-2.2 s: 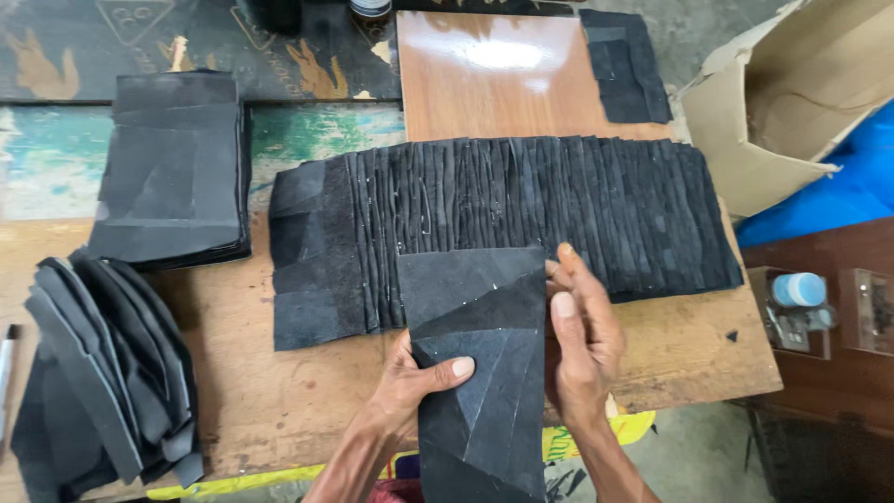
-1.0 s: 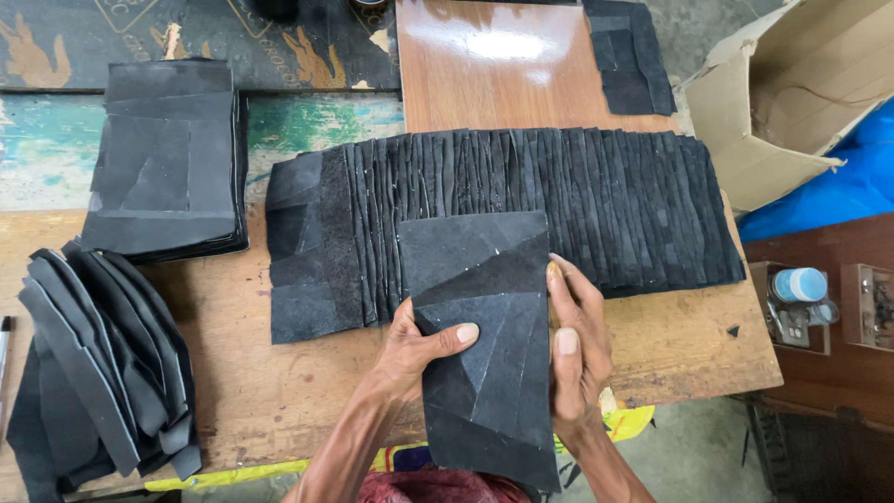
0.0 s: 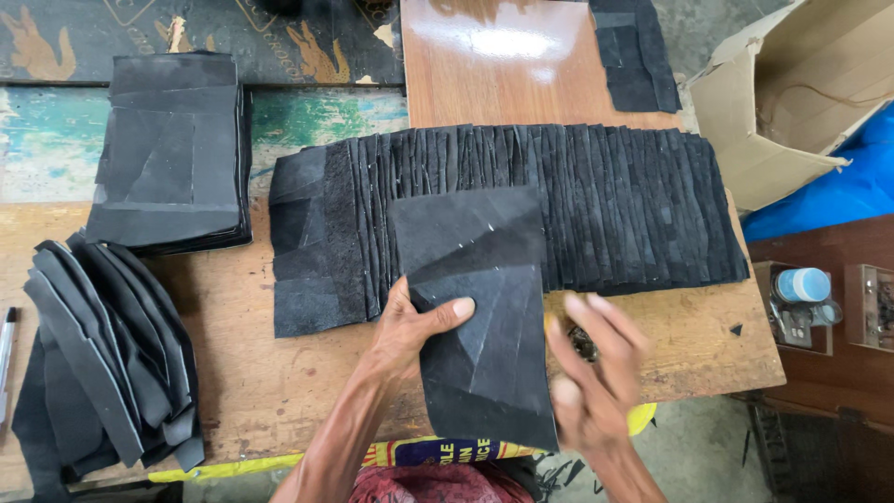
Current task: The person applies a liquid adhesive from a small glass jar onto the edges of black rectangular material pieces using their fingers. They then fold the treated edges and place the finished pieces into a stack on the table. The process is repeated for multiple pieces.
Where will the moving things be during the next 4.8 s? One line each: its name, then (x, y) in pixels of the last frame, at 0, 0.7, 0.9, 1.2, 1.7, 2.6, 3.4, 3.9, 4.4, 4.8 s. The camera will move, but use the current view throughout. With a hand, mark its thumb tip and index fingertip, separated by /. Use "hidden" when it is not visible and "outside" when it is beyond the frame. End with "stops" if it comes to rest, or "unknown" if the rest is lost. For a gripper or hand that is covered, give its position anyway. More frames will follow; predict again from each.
black patchwork leather panel: (478, 316) (453, 287) (464, 284) (474, 286) (473, 281) (450, 248) (446, 249) (482, 285) (597, 43) (647, 54)
left hand: (471, 305)/(458, 268) (442, 312)/(425, 270) (456, 321)/(444, 279) (463, 322)/(451, 274) (458, 317)/(444, 276) (448, 283)/(438, 247) (446, 279)/(437, 239) (478, 317)/(482, 262) (593, 52)/outside (646, 57)/(642, 12)
right hand: (562, 376)/(554, 322) (569, 362)/(537, 335) (561, 326)/(552, 285) (559, 325)/(552, 278) (560, 331)/(548, 277) (553, 380)/(541, 322) (578, 416)/(547, 362) (573, 296)/(567, 236) (719, 234)/(725, 200) (691, 285)/(709, 255)

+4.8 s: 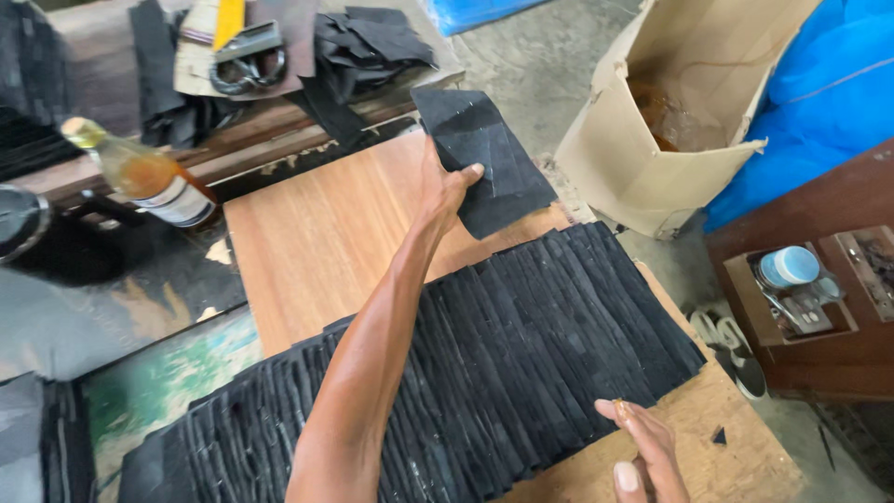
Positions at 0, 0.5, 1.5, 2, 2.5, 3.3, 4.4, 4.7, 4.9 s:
left hand: (481, 169)/(457, 128) (431, 165)/(413, 164) outside outside outside outside outside outside outside
right hand: (623, 458)/(629, 407) outside/(519, 494) outside outside outside outside outside outside outside

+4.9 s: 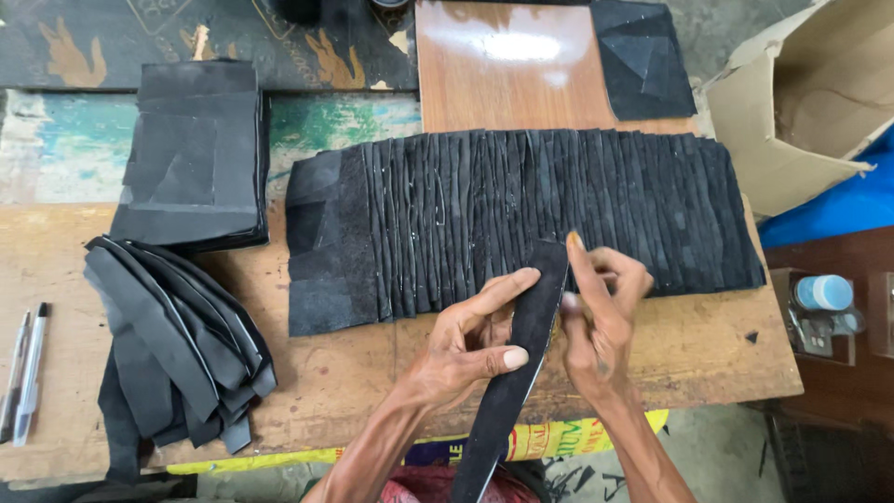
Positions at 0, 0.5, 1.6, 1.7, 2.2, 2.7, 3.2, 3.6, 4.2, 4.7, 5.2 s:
narrow black leather strip: (517, 369) (510, 331) (497, 277) (502, 276) (480, 249) (490, 254) (512, 254) (496, 241) (489, 238) (500, 249) (537, 284)
left hand: (523, 361)/(532, 276) (521, 326)/(504, 233) (515, 306)/(492, 226) (517, 307)/(495, 226) (494, 278)/(469, 217) (502, 311)/(490, 237) (521, 331)/(509, 237) (517, 316)/(498, 223) (510, 299)/(486, 215) (513, 315)/(498, 226) (522, 354)/(530, 259)
right hand: (572, 300)/(569, 244) (544, 350)/(540, 303) (549, 356)/(528, 298) (548, 357)/(533, 297) (554, 372)/(542, 334) (571, 353)/(557, 336) (546, 342)/(543, 286) (544, 363)/(532, 311) (560, 399)/(538, 349) (559, 378)/(549, 318) (564, 326)/(554, 275)

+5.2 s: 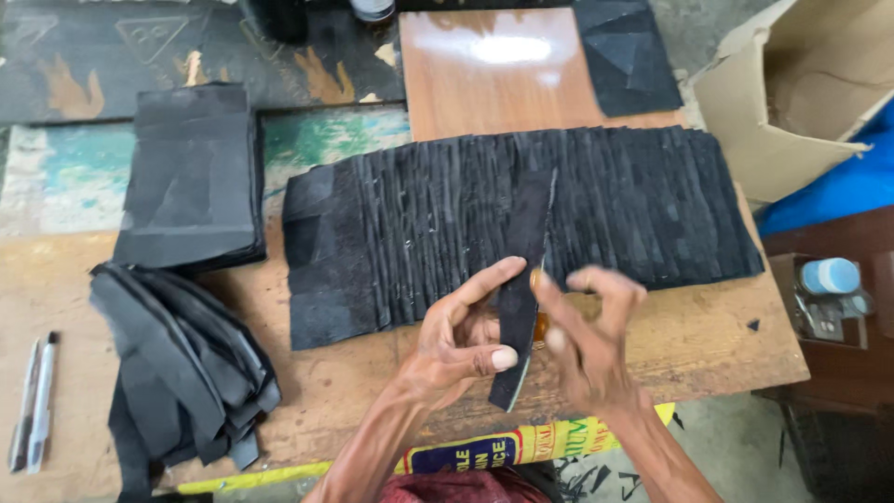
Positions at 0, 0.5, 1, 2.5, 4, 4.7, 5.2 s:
narrow black leather strip: (521, 289) (693, 5) (691, 23) (663, 42) stops
black patchwork leather panel: (187, 173) (187, 173) (187, 173) (221, 161) (515, 361) (524, 366) (518, 349)
left hand: (512, 359)/(518, 264) (605, 112)/(624, 54) (660, 67)/(655, 28) (181, 153)/(187, 148) (508, 376)/(508, 336) (514, 377)/(515, 340) (511, 355)/(510, 318)
right hand: (553, 329)/(542, 278) (750, 270)/(783, 224) (665, 334)/(696, 298) (595, 351)/(545, 310) (612, 285)/(611, 240) (625, 312)/(618, 262) (622, 328)/(610, 273)

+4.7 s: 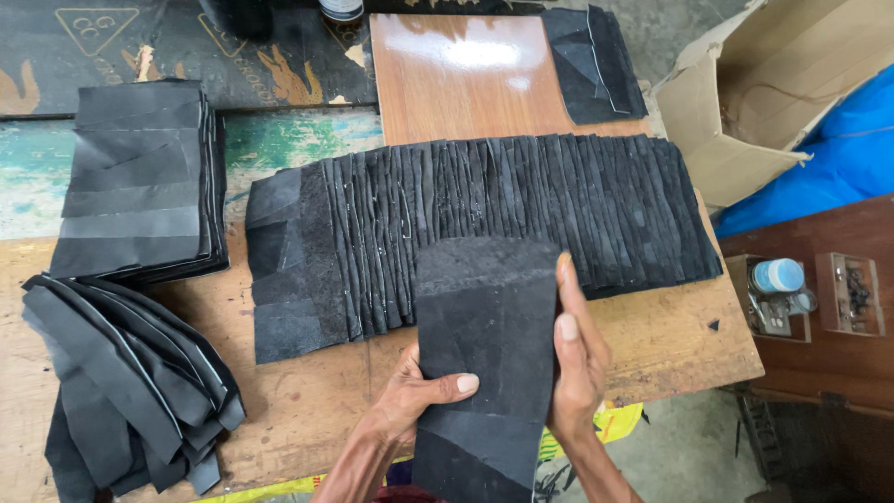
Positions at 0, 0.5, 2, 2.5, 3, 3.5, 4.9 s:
black patchwork leather panel: (483, 369) (478, 352) (483, 355) (440, 305) (451, 303) (454, 303) (425, 242)
left hand: (470, 383)/(471, 345) (466, 361)/(466, 324) (470, 371)/(475, 326) (425, 346)/(418, 290) (447, 356)/(445, 311) (445, 355)/(446, 311) (439, 303)/(429, 283)
right hand: (571, 318)/(567, 269) (568, 334)/(557, 280) (576, 310)/(570, 244) (530, 375)/(514, 339) (533, 341)/(528, 294) (549, 352)/(530, 298) (553, 371)/(530, 309)

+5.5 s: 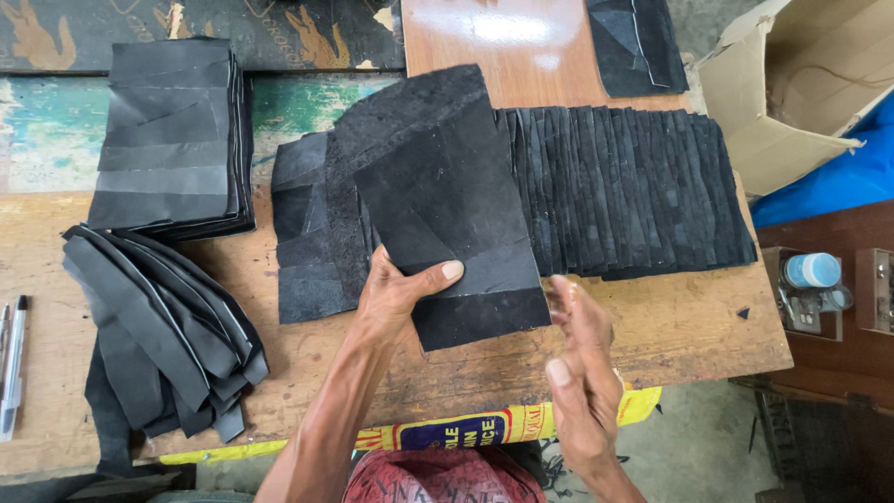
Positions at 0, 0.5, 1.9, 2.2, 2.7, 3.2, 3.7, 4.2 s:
black patchwork leather panel: (446, 212) (443, 213) (509, 247) outside (634, 18) (608, 31) stops
narrow black leather strip: hidden hidden hidden hidden hidden hidden (82, 304) (106, 304)
left hand: (457, 271)/(444, 240) (456, 269)/(444, 242) (474, 282)/(478, 225) (593, 8)/outside (621, 30)/outside (506, 60)/(516, 27) (125, 301)/(70, 288) (99, 314)/(64, 266)
right hand: (554, 364)/(570, 291) (553, 361)/(549, 295) (695, 233)/(710, 181) (692, 267)/(727, 231) (621, 299)/(649, 267) (571, 319)/(549, 296) (557, 315)/(529, 301) (554, 334)/(520, 287)

